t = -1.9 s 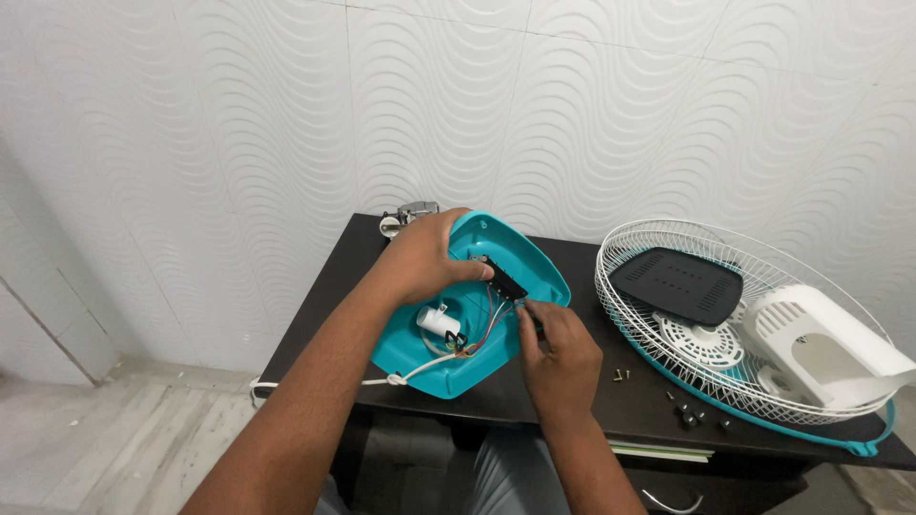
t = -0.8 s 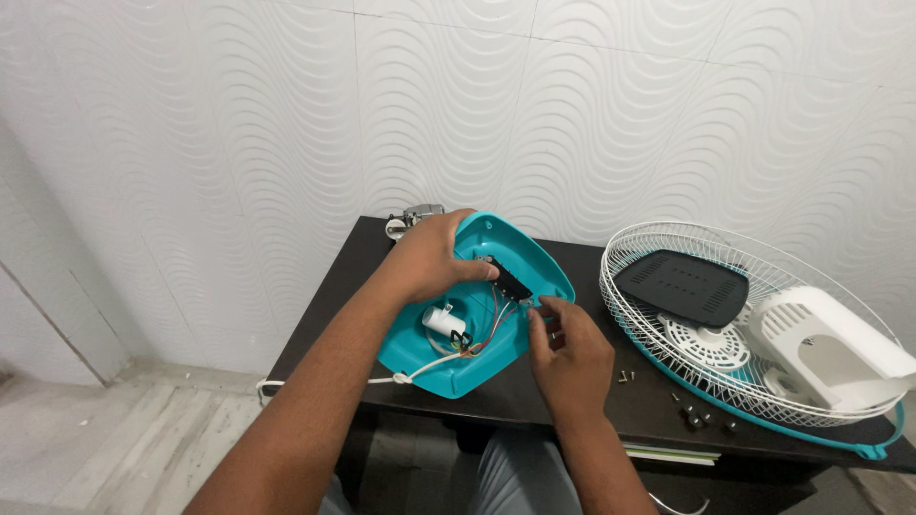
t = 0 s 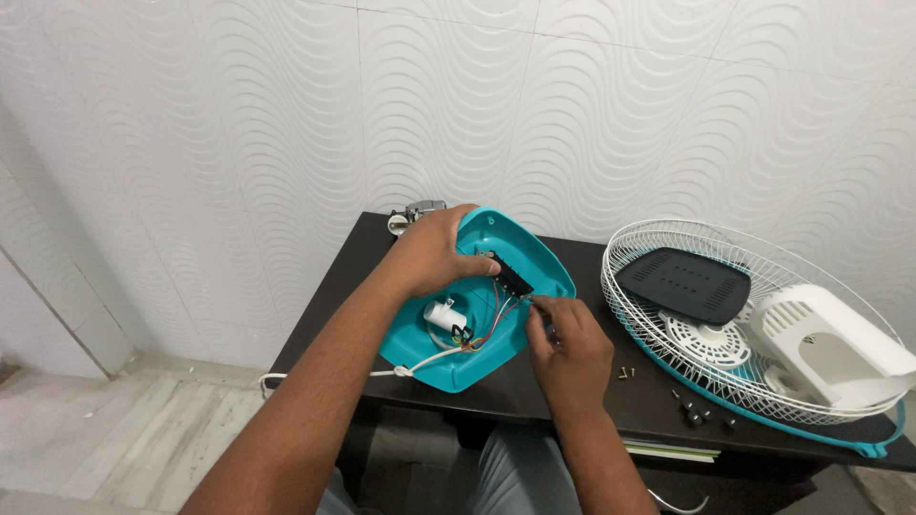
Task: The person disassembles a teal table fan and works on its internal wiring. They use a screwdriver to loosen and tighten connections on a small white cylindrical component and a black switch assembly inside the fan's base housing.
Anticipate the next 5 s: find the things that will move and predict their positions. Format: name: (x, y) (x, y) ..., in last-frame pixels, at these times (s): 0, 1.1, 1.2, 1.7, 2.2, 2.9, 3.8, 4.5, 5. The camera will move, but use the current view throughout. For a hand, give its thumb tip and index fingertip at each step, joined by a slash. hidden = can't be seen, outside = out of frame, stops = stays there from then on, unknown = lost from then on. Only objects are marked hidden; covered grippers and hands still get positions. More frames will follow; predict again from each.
right hand: (530, 309)/(534, 299) (526, 303)/(537, 305) (525, 304)/(539, 300) (529, 306)/(533, 300) (534, 331)/(545, 325) (537, 369)/(543, 364) (525, 297)/(534, 305) stops

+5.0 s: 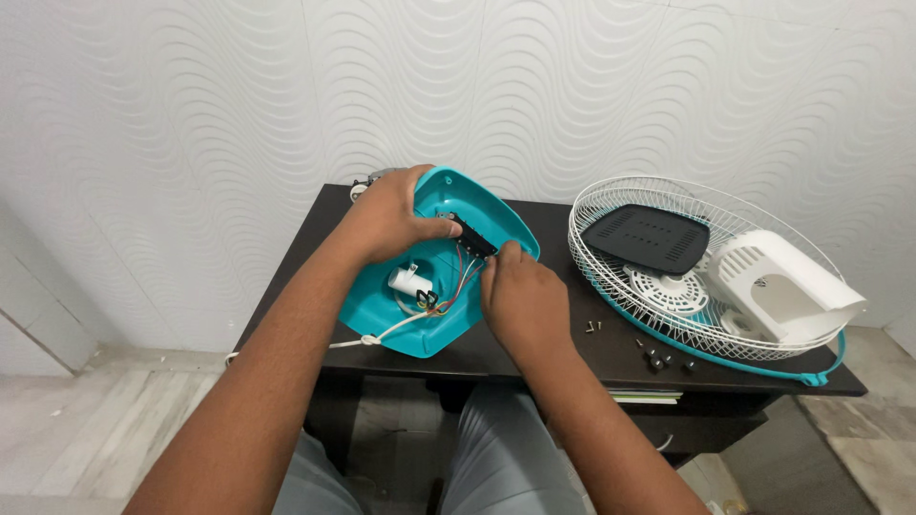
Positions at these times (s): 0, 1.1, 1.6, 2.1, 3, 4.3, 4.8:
teal fan base housing: (437, 265) (437, 262) (436, 262) (444, 267) (443, 267) (438, 248) (441, 173)
yellow screwdriver: (536, 317) (536, 317) (540, 322) (565, 306) (568, 326) (559, 320) (557, 268)
black switch assembly: (474, 239) (472, 235) (473, 236) (479, 238) (478, 238) (475, 225) (480, 161)
left hand: (456, 237)/(447, 202) (455, 233)/(447, 192) (454, 234)/(442, 186) (459, 235)/(442, 189) (462, 233)/(446, 186) (456, 220)/(449, 178) (464, 153)/(445, 65)
right hand: (487, 259)/(505, 267) (557, 314)/(570, 318) (530, 334)/(550, 334) (567, 323)/(578, 330) (575, 327)/(565, 322) (566, 331)/(561, 312) (573, 285)/(572, 264)

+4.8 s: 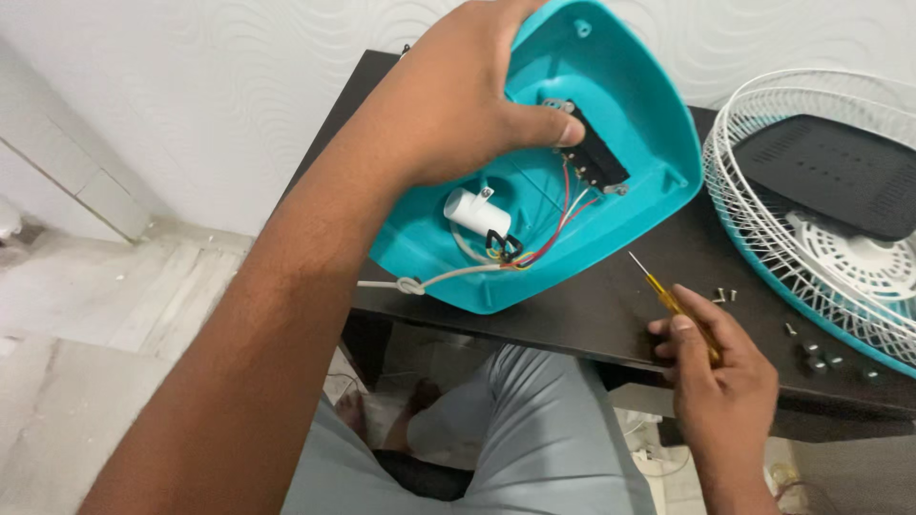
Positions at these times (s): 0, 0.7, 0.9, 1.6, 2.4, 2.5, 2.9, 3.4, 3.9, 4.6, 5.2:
teal fan base housing: (532, 164) (500, 224) (492, 252) (497, 271) (492, 277) stops
yellow screwdriver: (673, 305) (643, 333) (615, 349) (615, 334) (614, 344) (617, 343) (614, 345) (612, 343) (614, 329) (620, 315) (600, 311)
black switch assembly: (594, 152) (546, 210) (537, 234) (545, 247) stops
left hand: (572, 138)/outside (531, 205)/(521, 142) (519, 228)/(510, 180) (523, 243)/(516, 193) (523, 247)/(515, 187) (523, 247)/(514, 193) (525, 250)/(515, 186) (521, 248)/(514, 197) (523, 249)/(517, 192) (525, 247)/(516, 184) (526, 246)/(519, 185)
right hand: (679, 321)/(677, 291) (639, 341)/(648, 317) (599, 349)/(619, 324) (602, 340)/(619, 313) (600, 353)/(612, 321) (604, 353)/(616, 321) (600, 355)/(612, 323) (599, 355)/(610, 321) (605, 331)/(626, 353) (632, 323)/(657, 307) (601, 326)/(620, 342)

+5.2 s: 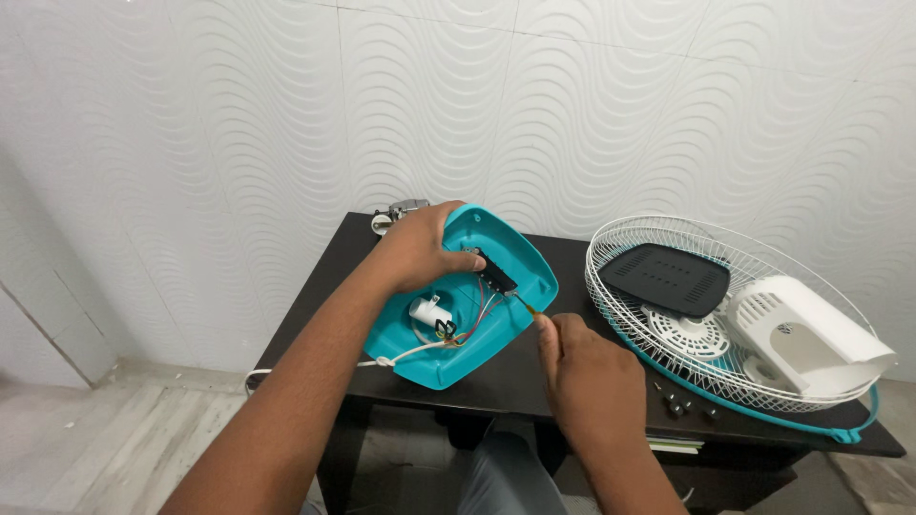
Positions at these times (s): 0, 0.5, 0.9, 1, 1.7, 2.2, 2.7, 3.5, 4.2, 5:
yellow screwdriver: (540, 318) (548, 318) (540, 320) (540, 319) (533, 313) (532, 312) (522, 322) (527, 321) (609, 414) (586, 411)
right hand: (541, 328)/(557, 341) (549, 326)/(565, 346) (544, 344)/(559, 334) (537, 335)/(556, 331) (537, 335)/(543, 313) (533, 328)/(548, 328) (526, 337)/(536, 341) (529, 326)/(514, 340) (591, 409)/(600, 425) (589, 419)/(584, 399)

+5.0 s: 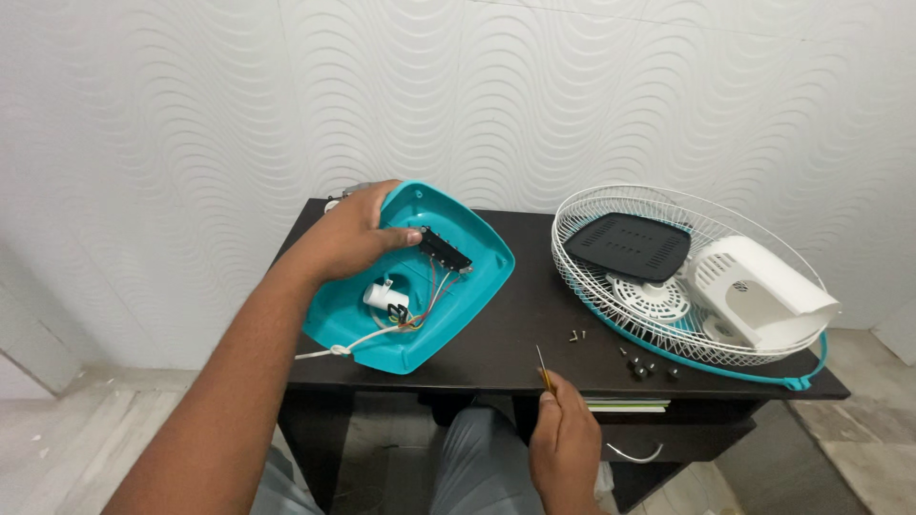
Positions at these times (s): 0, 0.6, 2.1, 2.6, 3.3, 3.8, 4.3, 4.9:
yellow screwdriver: (548, 382) (497, 300) (511, 338) (509, 336) hidden hidden hidden hidden
black switch assembly: (445, 252) (440, 246) (460, 266) stops
left hand: (418, 242)/(417, 210) (416, 238)/(420, 203) (441, 313)/(438, 301) (449, 331)/(454, 300) (447, 316)/(449, 304) (429, 302)/(429, 291) (445, 306)/(444, 299) (448, 313)/(452, 297)
right hand: (551, 390)/(547, 371) (491, 315)/(500, 289) (497, 338)/(519, 311) (493, 319)/(495, 303) (466, 314)/(467, 303) (467, 315)/(466, 304) (455, 305)/(455, 296) (465, 294)/(465, 310)

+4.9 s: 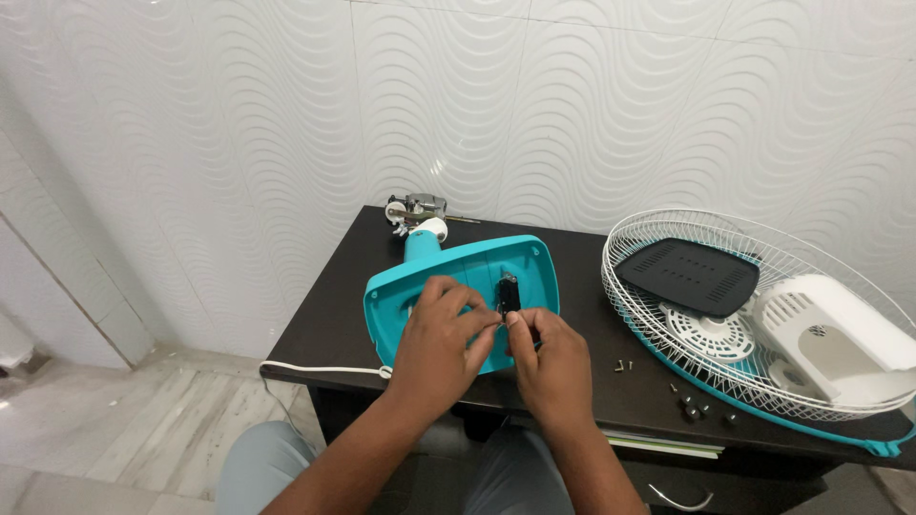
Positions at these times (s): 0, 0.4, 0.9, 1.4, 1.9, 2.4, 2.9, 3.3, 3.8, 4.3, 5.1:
left hand: (492, 334)/(497, 318) (476, 320)/(493, 304) (496, 312)/(484, 319) (496, 324)/(499, 317) (486, 295)/(496, 286) (490, 296)/(495, 285) (483, 295)/(488, 289) (484, 296)/(489, 287) (491, 313)/(501, 297) (488, 328)/(496, 314) (486, 319)/(486, 318)
right hand: (511, 315)/(509, 331) (555, 300)/(550, 334) (520, 316)/(526, 312) (502, 319)/(502, 307) (506, 321)/(503, 316) (508, 318)/(515, 310) (503, 310)/(507, 307) (503, 310)/(506, 304) (502, 315)/(503, 310) (508, 319)/(501, 323) (500, 330)/(492, 334)

